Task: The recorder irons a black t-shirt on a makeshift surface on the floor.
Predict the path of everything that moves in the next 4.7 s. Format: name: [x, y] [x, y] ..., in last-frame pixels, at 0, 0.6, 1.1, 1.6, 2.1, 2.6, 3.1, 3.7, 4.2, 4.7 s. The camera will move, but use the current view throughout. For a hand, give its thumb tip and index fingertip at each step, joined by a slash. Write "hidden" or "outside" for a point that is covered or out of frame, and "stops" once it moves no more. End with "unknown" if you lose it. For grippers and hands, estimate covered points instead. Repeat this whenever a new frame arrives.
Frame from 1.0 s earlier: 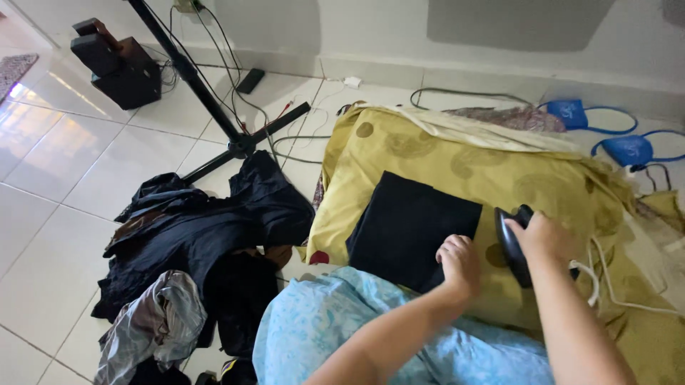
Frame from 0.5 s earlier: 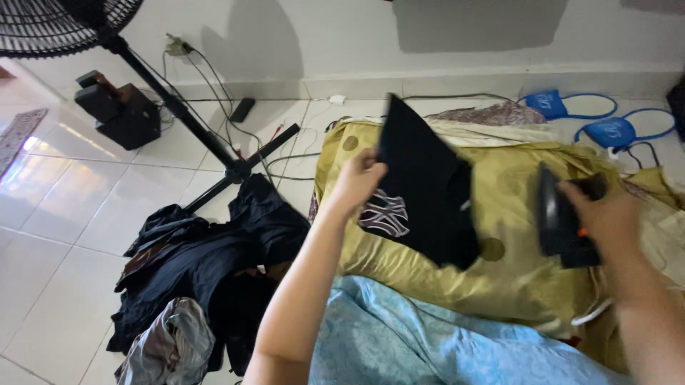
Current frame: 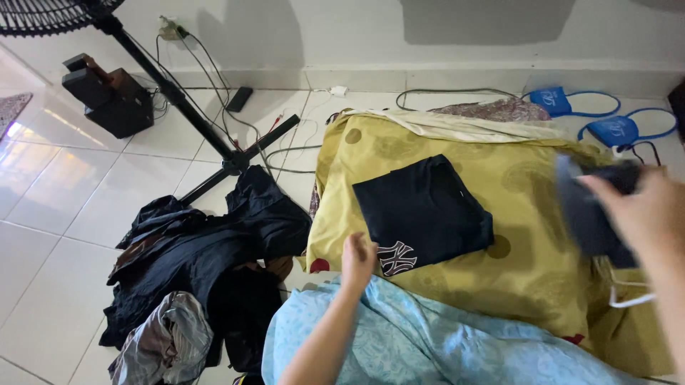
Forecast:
folded black t-shirt with NY logo: [422, 214] [422, 214] [422, 214] [422, 214] [422, 214] [422, 214] [422, 214] [423, 221] [420, 225] [442, 231]
black clothes iron with white cord: [597, 212] [441, 228] [427, 198] [466, 190] [377, 197] [373, 193] [446, 221] [667, 230] outside outside
left hand: [372, 245]/[363, 235] [386, 246]/[361, 219] [386, 247]/[372, 219] [387, 245]/[369, 220] [336, 227]/[335, 224] [333, 229]/[332, 225] [374, 234]/[366, 220] [387, 251]/[376, 228] [388, 251]/[368, 228] [424, 263]/[419, 266]
right hand: [584, 179]/[607, 193] [432, 224]/[455, 218] [423, 189]/[447, 184] [451, 172]/[469, 169] [370, 207]/[386, 189] [361, 196]/[377, 181] [430, 206]/[456, 200] [676, 231]/outside outside [619, 371]/[618, 360]

